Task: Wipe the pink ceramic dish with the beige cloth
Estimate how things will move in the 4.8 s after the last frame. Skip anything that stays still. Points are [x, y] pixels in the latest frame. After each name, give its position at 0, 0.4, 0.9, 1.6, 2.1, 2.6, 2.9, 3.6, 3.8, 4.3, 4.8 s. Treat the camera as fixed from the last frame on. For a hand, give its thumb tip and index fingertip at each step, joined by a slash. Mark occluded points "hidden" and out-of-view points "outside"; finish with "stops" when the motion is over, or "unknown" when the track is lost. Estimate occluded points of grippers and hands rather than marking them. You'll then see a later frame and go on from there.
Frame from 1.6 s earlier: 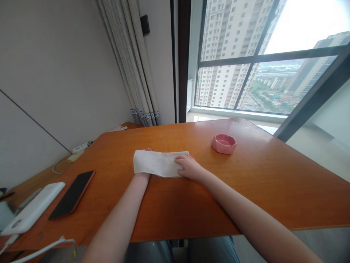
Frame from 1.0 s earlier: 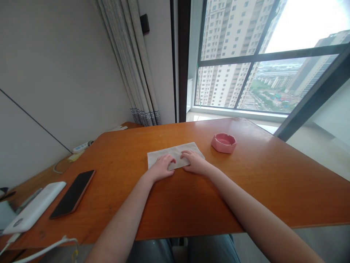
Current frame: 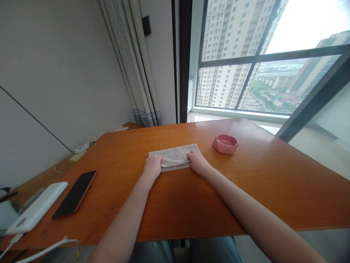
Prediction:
beige cloth: [174, 157] [175, 157] [176, 158] [175, 156] [169, 154] [170, 158] [175, 160] [201, 169] [228, 172] [249, 169] [249, 170]
left hand: [157, 164]/[161, 164] [160, 172]/[163, 171] [169, 159]/[167, 154] [158, 158]/[154, 153] [174, 161]/[177, 153] [178, 165]/[183, 158] [169, 155]/[172, 150] [175, 166]/[175, 157] stops
right hand: [193, 161]/[188, 161] [185, 162]/[189, 163] [180, 162]/[182, 153] [185, 157]/[189, 149] [178, 167]/[179, 152] [184, 167]/[180, 150] [190, 159]/[184, 147] [193, 173]/[186, 160] [217, 171]/[209, 161] [233, 166]/[225, 158] [180, 157]/[175, 151]

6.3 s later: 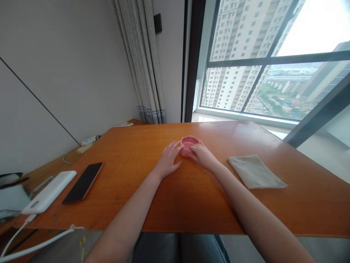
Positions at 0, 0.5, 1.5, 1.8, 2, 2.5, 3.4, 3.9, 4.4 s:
beige cloth: [255, 172] [255, 172] [250, 170] [173, 182] [153, 181] [115, 176] [112, 176] stops
pink ceramic dish: [189, 145] [138, 142] [119, 152] stops
left hand: [181, 161]/[184, 147] [146, 150]/[142, 148] [148, 151]/[147, 145] [182, 177]/[183, 166] [163, 185]/[163, 173] [124, 176]/[124, 168] [180, 155]/[183, 156] stops
right hand: [188, 154]/[188, 154] [181, 157]/[180, 143] [231, 169]/[233, 173] [182, 174]/[178, 172] [191, 170]/[187, 167] [191, 176]/[189, 176] [182, 153]/[179, 153] stops

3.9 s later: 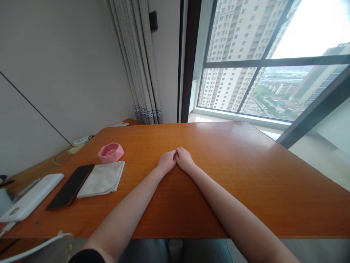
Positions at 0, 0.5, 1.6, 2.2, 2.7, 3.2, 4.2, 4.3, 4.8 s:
beige cloth: [102, 179] [102, 179] [102, 179] [102, 179] [102, 179] [118, 180] [175, 147] [179, 143] [178, 159]
pink ceramic dish: [111, 153] [111, 153] [142, 143] [178, 157] [177, 160] [176, 159] [176, 164] [176, 164] [173, 155]
left hand: [176, 156]/[178, 158] [176, 157]/[178, 157] [148, 150]/[144, 151] [182, 170]/[180, 167] [169, 164]/[173, 156] [119, 178]/[125, 173] [169, 142]/[166, 138] [168, 141]/[166, 140] [171, 153]/[171, 150]
right hand: [177, 154]/[175, 155] [177, 154]/[174, 155] [179, 147]/[178, 145] [180, 147]/[176, 146] [179, 148]/[175, 148] [179, 148]/[175, 148] [181, 140]/[173, 143] [183, 141]/[181, 139] [177, 171]/[176, 167]

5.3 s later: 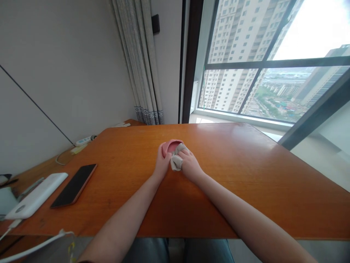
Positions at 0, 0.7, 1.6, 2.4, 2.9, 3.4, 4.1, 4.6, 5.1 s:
left hand: [170, 153]/[167, 144] [171, 153]/[167, 143] [175, 155]/[170, 143] [174, 152]/[164, 141] [170, 151]/[168, 143] [166, 149]/[162, 141] [168, 148]/[164, 144] [167, 148]/[159, 143] [169, 148]/[160, 139]
right hand: [176, 161]/[175, 162] [177, 161]/[175, 161] [177, 159]/[174, 160] [176, 161]/[172, 160] [178, 161]/[173, 162] [174, 161]/[171, 160] [174, 162]/[168, 157] [175, 161]/[170, 159] [176, 161]/[171, 160]

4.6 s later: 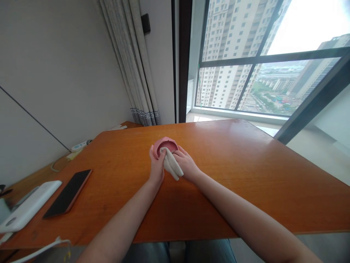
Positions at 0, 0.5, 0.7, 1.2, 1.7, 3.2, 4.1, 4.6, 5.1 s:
beige cloth: [172, 164] [172, 164] [173, 163] [174, 162] [173, 162] hidden [178, 149] [172, 150] [177, 149]
pink ceramic dish: [165, 148] [164, 149] [166, 148] [168, 147] [168, 147] [166, 150] [163, 150] [162, 149] [173, 160]
left hand: [162, 149]/[154, 145] [164, 149]/[155, 141] [164, 149]/[160, 145] [167, 149]/[163, 146] [167, 150]/[163, 150] [162, 147]/[162, 148] unknown

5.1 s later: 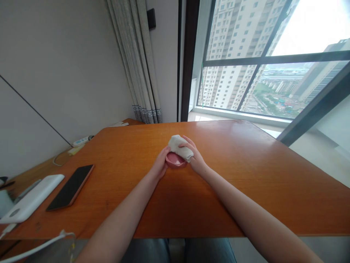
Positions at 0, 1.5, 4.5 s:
beige cloth: [180, 148] [180, 150] [191, 145]
pink ceramic dish: [176, 158] [177, 162] [177, 149]
right hand: [183, 154]/[179, 148] [185, 154]/[181, 151] [185, 147]/[182, 140]

